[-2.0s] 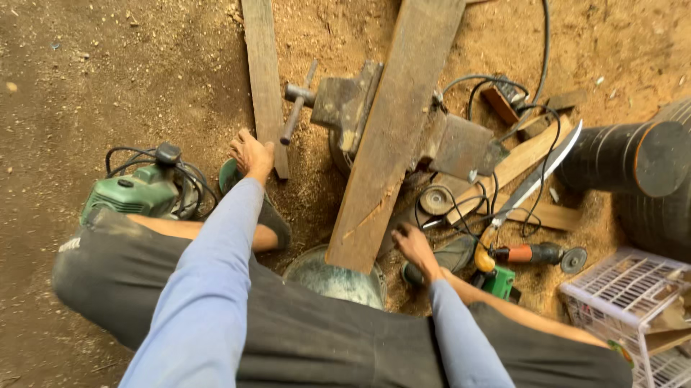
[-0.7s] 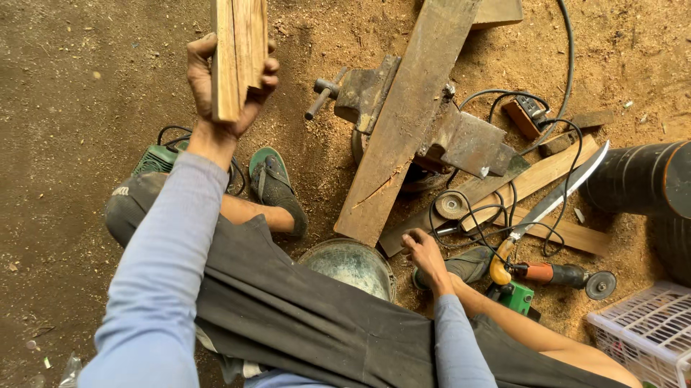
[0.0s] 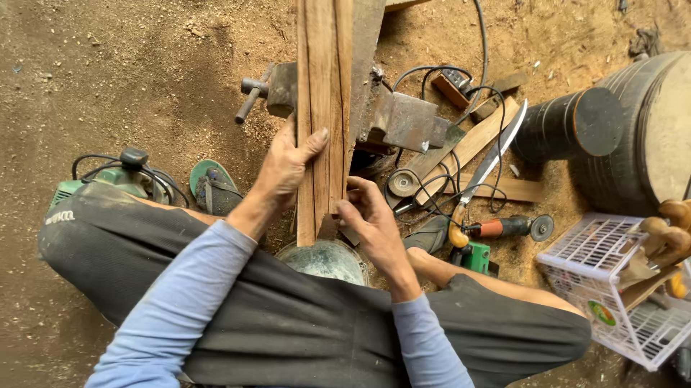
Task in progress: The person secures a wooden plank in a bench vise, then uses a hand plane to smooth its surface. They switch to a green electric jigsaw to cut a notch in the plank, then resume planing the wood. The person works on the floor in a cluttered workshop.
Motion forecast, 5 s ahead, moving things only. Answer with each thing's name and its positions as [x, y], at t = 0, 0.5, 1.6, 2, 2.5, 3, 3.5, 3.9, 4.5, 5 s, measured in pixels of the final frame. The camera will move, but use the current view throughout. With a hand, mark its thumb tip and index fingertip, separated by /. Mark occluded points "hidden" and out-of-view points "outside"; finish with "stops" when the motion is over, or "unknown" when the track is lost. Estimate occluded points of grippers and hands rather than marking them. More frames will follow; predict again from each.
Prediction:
notched wooden plank with dark grain: [324, 108] [345, 117] [349, 117] [346, 117] [340, 111] [334, 114] [320, 109] [320, 109] [332, 83] [389, 100]
orange and black angle grinder: [507, 227] [507, 227] [507, 227] [507, 227] [507, 227] [525, 218] [520, 211] [521, 166] [449, 178] [510, 212]
left hand: [322, 130]/[324, 115] [330, 142]/[321, 128] [327, 147]/[314, 122] [325, 127]/[313, 110] [329, 143]/[314, 116] [390, 193]/[391, 179] [428, 214]/[419, 199] [437, 180]/[438, 173] [346, 163]/[333, 133] [386, 198]/[379, 169]
right hand: [344, 204]/[343, 183] [341, 215]/[351, 205] [345, 209]/[354, 199] [336, 192]/[343, 152] [400, 211]/[407, 200] [503, 217]/[499, 224] [531, 195]/[519, 195] [505, 199]/[499, 185] [438, 227]/[426, 212] [499, 209]/[497, 209]

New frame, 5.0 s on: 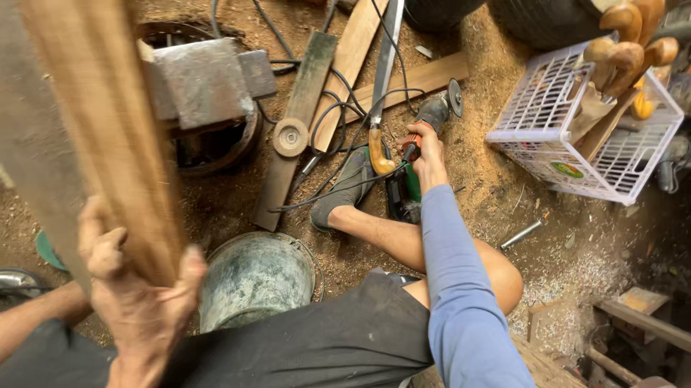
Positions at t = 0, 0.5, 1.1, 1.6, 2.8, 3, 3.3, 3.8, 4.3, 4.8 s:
notched wooden plank with dark grain: [103, 119] [300, 100] [290, 112] [290, 114] [305, 120] stops
plain light wooden plank: [349, 59] [349, 59] [359, 65] [365, 64] [377, 80] [358, 78] [345, 142] [354, 271] [256, 115] [35, 194]
orange and black angle grinder: [430, 119] [433, 120] [421, 131] stops
black power cord: [340, 113] [340, 113] [340, 113] [340, 113] [365, 131] [346, 136] [321, 117] stops
left hand: [195, 248]/[128, 239] [314, 184]/[283, 155] [295, 190]/[259, 165] [291, 193]/[258, 168] [347, 133]/[348, 143] [326, 144]/[319, 148] [315, 219]/[303, 198] [282, 254]/[281, 198] [261, 46]/[230, 8] [38, 124]/[49, 90]
right hand: [413, 126]/[412, 125] [410, 131]/[411, 135] [330, 144]/[333, 143] [336, 145]/[352, 144] [363, 161]/[351, 158] [363, 185]/[356, 190] [354, 162]/[347, 167] [354, 209]/[315, 217] [336, 202]/[296, 189] [186, 295]/[184, 243]

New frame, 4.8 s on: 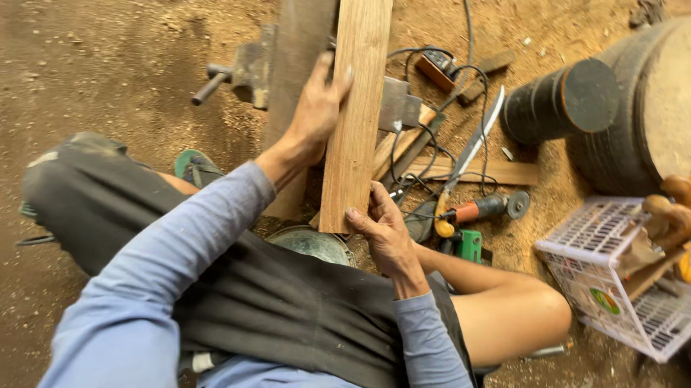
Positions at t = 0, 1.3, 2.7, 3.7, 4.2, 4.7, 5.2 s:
plain light wooden plank: [357, 102] [289, 86] [351, 87] [336, 62] [326, 78] [323, 89] [328, 132]
left hand: [348, 71]/[349, 57] [273, 70]/[302, 79] [320, 96]/[309, 76] [316, 136]/[307, 86] [305, 134]/[298, 90] [303, 129]/[293, 96] unknown
right hand: [352, 213]/[353, 183] [284, 215]/[306, 157] [423, 201]/[421, 197] [423, 187]/[419, 191] [416, 191]/[413, 198] [437, 198]/[445, 195] [498, 207]/[498, 208]

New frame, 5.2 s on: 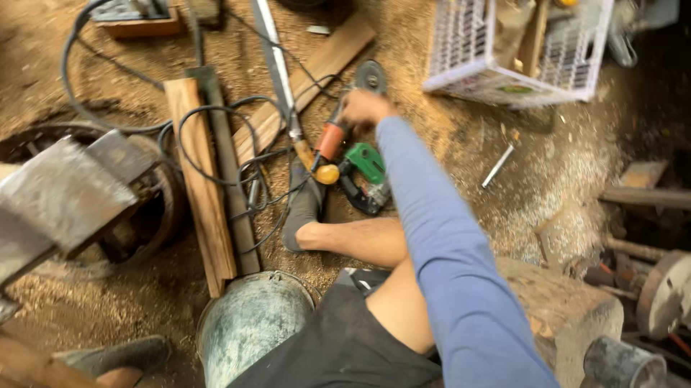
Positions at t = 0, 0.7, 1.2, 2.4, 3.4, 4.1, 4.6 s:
plain light wooden plank: [27, 369] [27, 369] [27, 369] [27, 369] outside outside outside
right hand: [343, 119]/[345, 117] [456, 83]/[456, 77] [433, 120]/[431, 122] [491, 79]/[507, 63] outside outside outside

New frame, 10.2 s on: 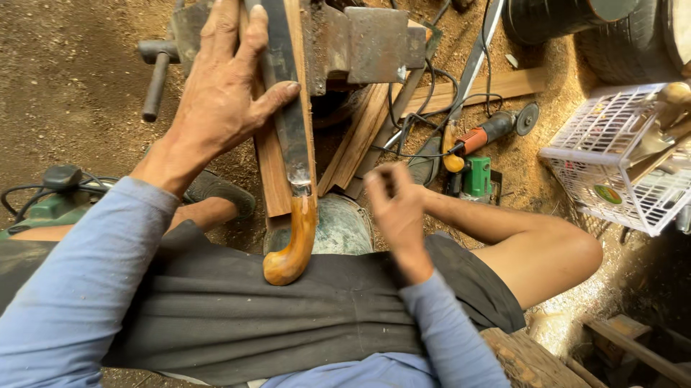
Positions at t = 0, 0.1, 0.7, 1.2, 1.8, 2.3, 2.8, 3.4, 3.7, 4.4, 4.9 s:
plain light wooden plank: [265, 108] [259, 107] [287, 67] [262, 74] [262, 114] [260, 115] [260, 120] [253, 116] stops
machete with glossy curved wooden handle: [287, 113] [285, 112] [278, 100] [253, 114] [283, 108] [280, 110] [280, 110] [276, 107] [274, 107] [269, 101] [270, 102]
short pencil: hidden hidden hidden hidden [368, 142] [316, 173] [317, 172] [300, 206] [274, 194] [266, 190] [259, 209]
left hand: [294, 93]/[268, 6] [290, 94]/[264, 4] [280, 108]/[270, 29] [266, 109]/[258, 65] [287, 83]/[262, 23] [288, 81]/[262, 28] [285, 78]/[260, 22] [286, 78]/[253, 9] [283, 77]/[248, 3] [284, 79]/outside [285, 79]/outside
right hand: [371, 178]/[374, 177] [405, 152]/[404, 155] [412, 145]/[410, 144] [401, 134]/[408, 133] [377, 144]/[376, 135] [316, 176]/[315, 168] [315, 178]/[315, 168] [293, 208]/[298, 191] [268, 196]/[273, 186] [261, 193]/[262, 180] [251, 212]/[255, 200]

